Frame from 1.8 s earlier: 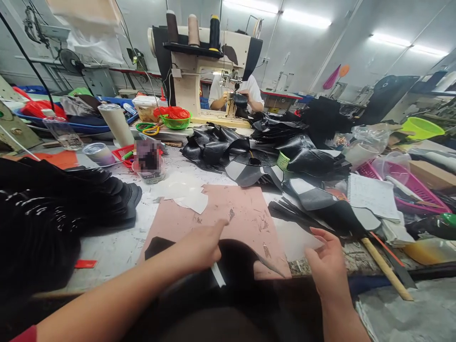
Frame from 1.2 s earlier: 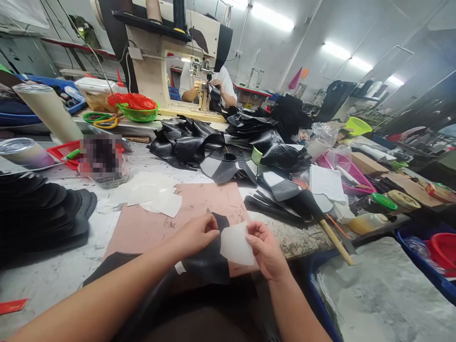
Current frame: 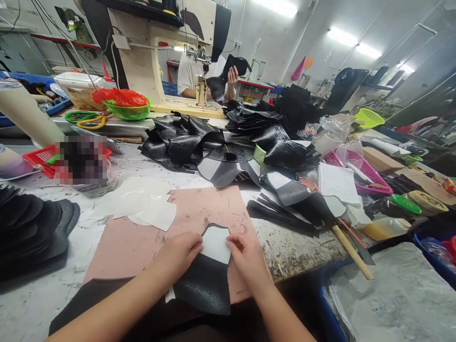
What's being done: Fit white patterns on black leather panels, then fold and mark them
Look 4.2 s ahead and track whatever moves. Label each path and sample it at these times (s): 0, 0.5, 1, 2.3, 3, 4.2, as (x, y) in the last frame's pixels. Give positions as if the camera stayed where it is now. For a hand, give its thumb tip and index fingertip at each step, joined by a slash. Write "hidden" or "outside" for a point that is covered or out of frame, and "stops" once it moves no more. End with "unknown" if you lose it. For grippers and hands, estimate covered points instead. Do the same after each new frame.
black leather panel: (182, 287) (184, 288) (183, 291) (189, 253) stops
white angular pattern piece: (216, 244) (216, 243) (210, 243) (201, 197) stops
white rounded pattern piece: hidden hidden hidden (152, 218) (164, 270) (168, 295)
left hand: (200, 245)/(202, 250) (201, 243)/(202, 248) (194, 247)/(196, 252) (133, 269)/(147, 262) (118, 286)/(120, 294) (135, 318)/(126, 326)
right hand: (230, 242)/(225, 242) (229, 240)/(223, 241) (216, 250)/(207, 236) (150, 238)/(153, 228) (159, 275)/(159, 261) (170, 288)/(160, 290)

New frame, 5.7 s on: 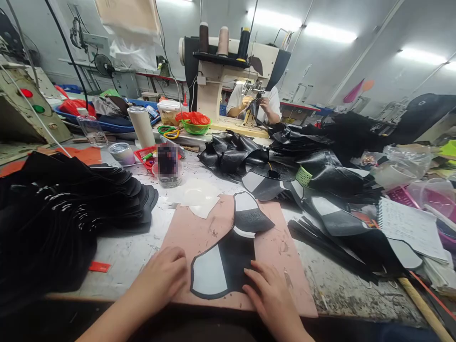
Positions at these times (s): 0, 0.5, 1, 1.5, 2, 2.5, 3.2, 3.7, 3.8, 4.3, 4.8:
black leather panel: (240, 242) (233, 241) (225, 221) stops
black zipper strip: hidden hidden hidden hidden hidden hidden hidden (393, 284) outside (378, 279) (362, 269)
left hand: (182, 269)/(186, 271) (223, 254)/(231, 246) (264, 223)/(259, 225) (305, 226)/(304, 226) (304, 222)/(306, 223) (305, 236)/(305, 230) (305, 235)/(311, 230) (313, 246)/(313, 234) (322, 243)/(313, 232) (322, 218)/(320, 218) (376, 271)/(349, 266)
right hand: (247, 283)/(241, 272) (228, 291)/(223, 278) (332, 241)/(326, 239) (320, 235)/(322, 234) (310, 228)/(311, 228) (325, 237)/(320, 235) (327, 239)/(319, 239) (418, 292)/(411, 290) outside (400, 288)/(384, 283) (384, 276)/(380, 271)

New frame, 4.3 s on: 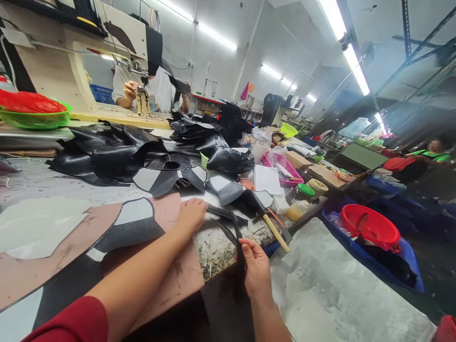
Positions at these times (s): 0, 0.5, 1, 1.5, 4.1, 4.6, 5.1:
black zipper strip: (235, 242) (214, 247) (202, 277) (181, 316) hidden hidden hidden
black zipper strip: (237, 228) (222, 233) (216, 247) (202, 276) hidden (225, 240) (222, 239)
left hand: (207, 207)/(208, 207) (220, 242)/(209, 246) (211, 261)/(208, 258) (204, 254)/(196, 255) unknown
right hand: (243, 243)/(241, 242) (225, 244)/(228, 239) (216, 268)/(223, 262) (216, 274)/(221, 258) unknown

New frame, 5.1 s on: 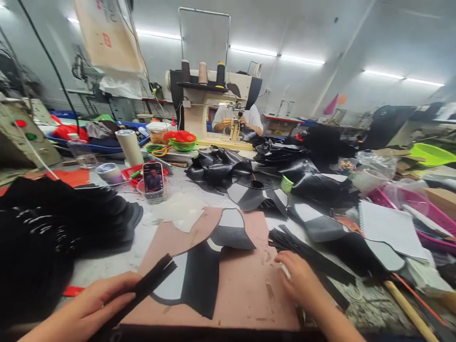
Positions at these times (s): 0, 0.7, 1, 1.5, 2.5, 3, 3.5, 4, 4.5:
black leather panel: (211, 250) (270, 239) (261, 235) (236, 229) (233, 244) (232, 250) stops
white rounded pattern piece: (172, 282) (231, 253) (222, 251) hidden hidden hidden hidden hidden hidden
black zipper strip: hidden (197, 296) (194, 290) (194, 290) (221, 288) (212, 293) stops
right hand: (286, 267)/(277, 263) (278, 225)/(289, 236) (264, 216)/(273, 225) (244, 262)/(236, 260) unknown

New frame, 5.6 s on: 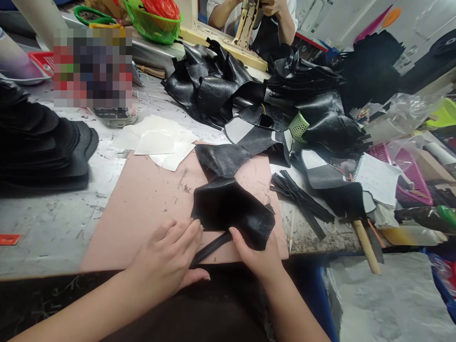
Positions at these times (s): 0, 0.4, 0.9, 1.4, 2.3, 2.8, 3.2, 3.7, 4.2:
black leather panel: (227, 193) (226, 194) (225, 196) (225, 192) (221, 197) (217, 202) (220, 202) (219, 203) (215, 201)
black zipper strip: (218, 242) (224, 239) (224, 240) (225, 239) (199, 230) (191, 245) (198, 253) (200, 255) (196, 245)
left hand: (211, 267)/(202, 233) (218, 268)/(209, 232) (222, 269)/(214, 232) (220, 260)/(219, 233) (213, 270)/(212, 269) (190, 228)/(191, 219) (200, 235)/(197, 220) (198, 232)/(196, 220) (210, 236)/(206, 249)
right hand: (236, 228)/(239, 212) (235, 233)/(236, 222) (235, 236)/(234, 238) (236, 232)/(235, 232) (247, 232)/(241, 210) (228, 243)/(231, 229) (224, 247)/(229, 221) (224, 247)/(227, 219) (222, 247)/(229, 216)

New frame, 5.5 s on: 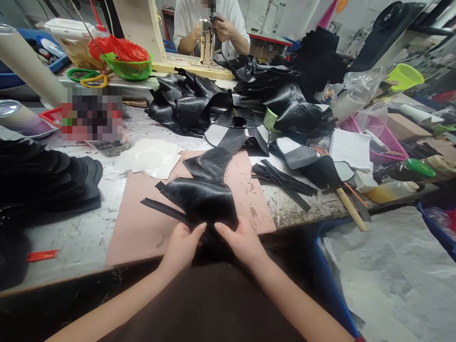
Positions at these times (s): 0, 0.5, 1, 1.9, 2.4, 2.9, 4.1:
black leather panel: (207, 190) (207, 178) (206, 179) (209, 179) (208, 179) (209, 178) (218, 190)
black zipper strip: (187, 219) (191, 208) (192, 212) (197, 213) (189, 215) (191, 216) (226, 227)
left hand: (209, 223)/(205, 226) (221, 211)/(220, 205) (223, 210)/(218, 199) (223, 210)/(223, 209) (222, 208)/(218, 208) (222, 208)/(219, 216) (231, 243)/(232, 248)
right hand: (217, 223)/(215, 214) (220, 206)/(218, 197) (224, 204)/(220, 195) (235, 213)/(240, 203) (236, 211)/(239, 202) (233, 208)/(231, 208) (284, 204)/(287, 202)

